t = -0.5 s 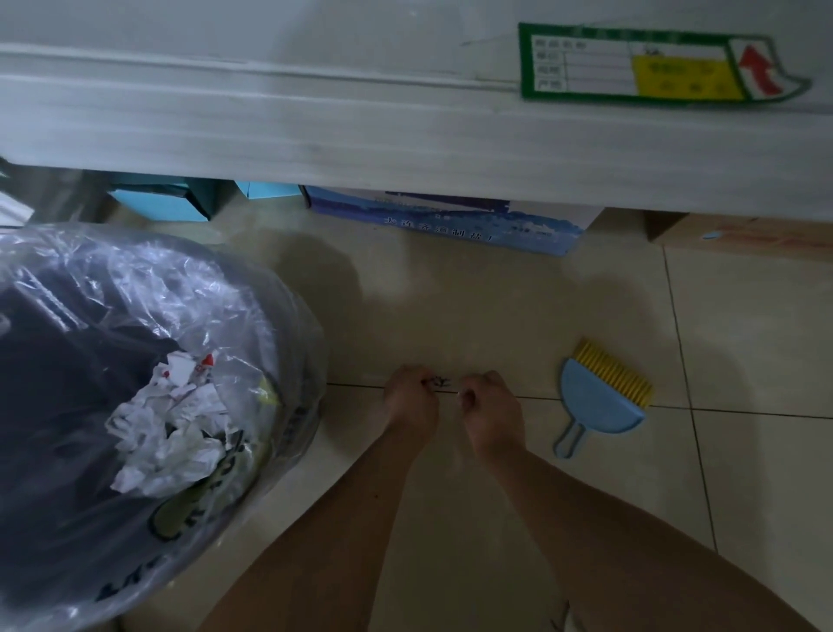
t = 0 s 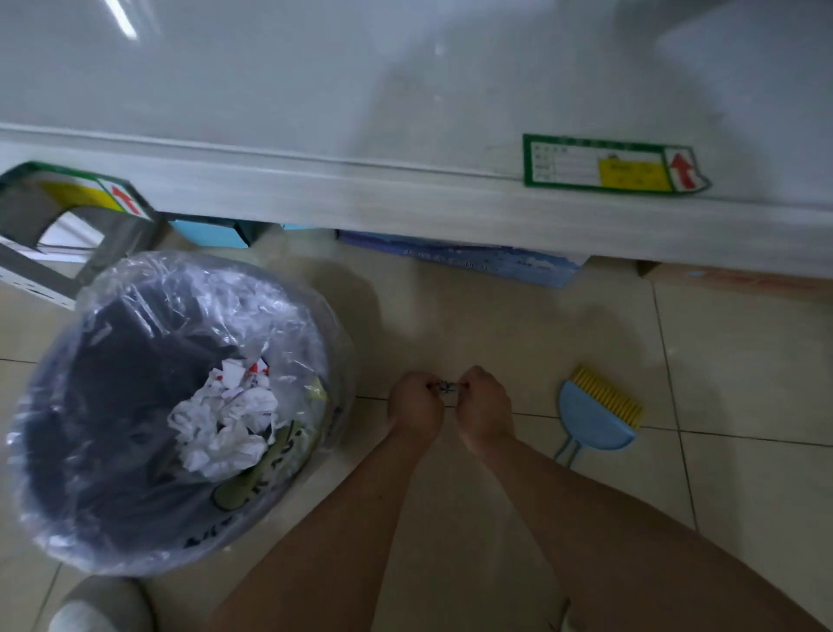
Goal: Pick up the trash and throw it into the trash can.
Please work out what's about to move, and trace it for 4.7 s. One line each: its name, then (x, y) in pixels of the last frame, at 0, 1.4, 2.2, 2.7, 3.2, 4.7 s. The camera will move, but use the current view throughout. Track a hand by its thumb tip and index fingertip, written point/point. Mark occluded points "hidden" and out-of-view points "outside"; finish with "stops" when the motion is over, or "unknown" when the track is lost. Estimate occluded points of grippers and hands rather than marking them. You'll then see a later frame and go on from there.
gray trash can with clear plastic liner: (180, 410) (180, 410) (209, 399) (129, 412) outside (60, 476)
left hand: (428, 392)/(441, 390) (81, 412)/(93, 388) (129, 467)/(99, 387) outside outside (525, 354)/(495, 303)
right hand: (469, 385)/(465, 383) (182, 392)/(177, 359) (284, 423)/(317, 329) (161, 472)/(204, 376) outside/(9, 422) (530, 379)/(546, 344)

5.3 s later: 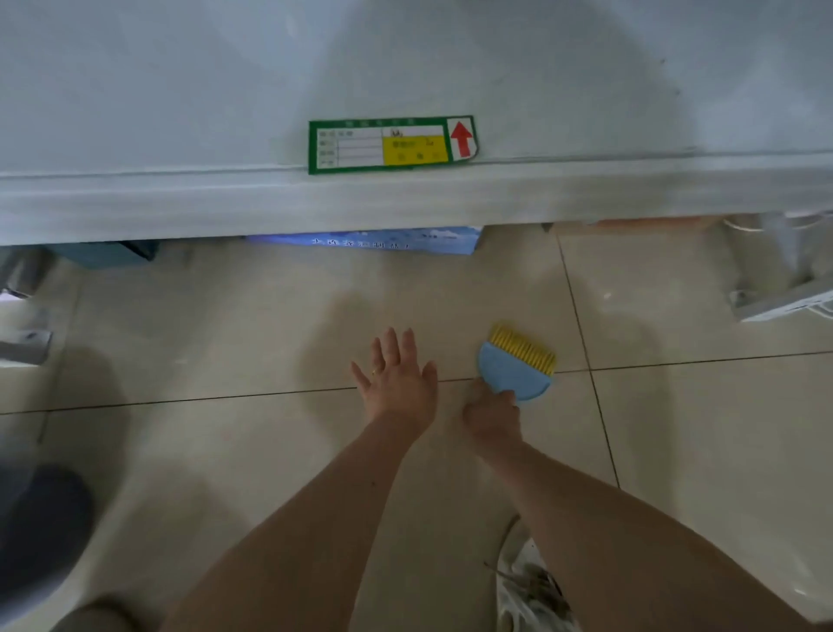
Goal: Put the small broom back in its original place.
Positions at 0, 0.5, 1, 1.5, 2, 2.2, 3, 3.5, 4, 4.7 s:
small blue broom with yellow bristles: (515, 366) (510, 367) (408, 367) (53, 350) outside hidden hidden hidden hidden hidden
left hand: (427, 357)/(401, 325) (414, 369)/(389, 339) (336, 364)/(306, 330) outside unknown
right hand: (478, 399)/(484, 390) (487, 409)/(510, 398) (397, 412)/(403, 414) (16, 426)/(72, 425) outside unknown

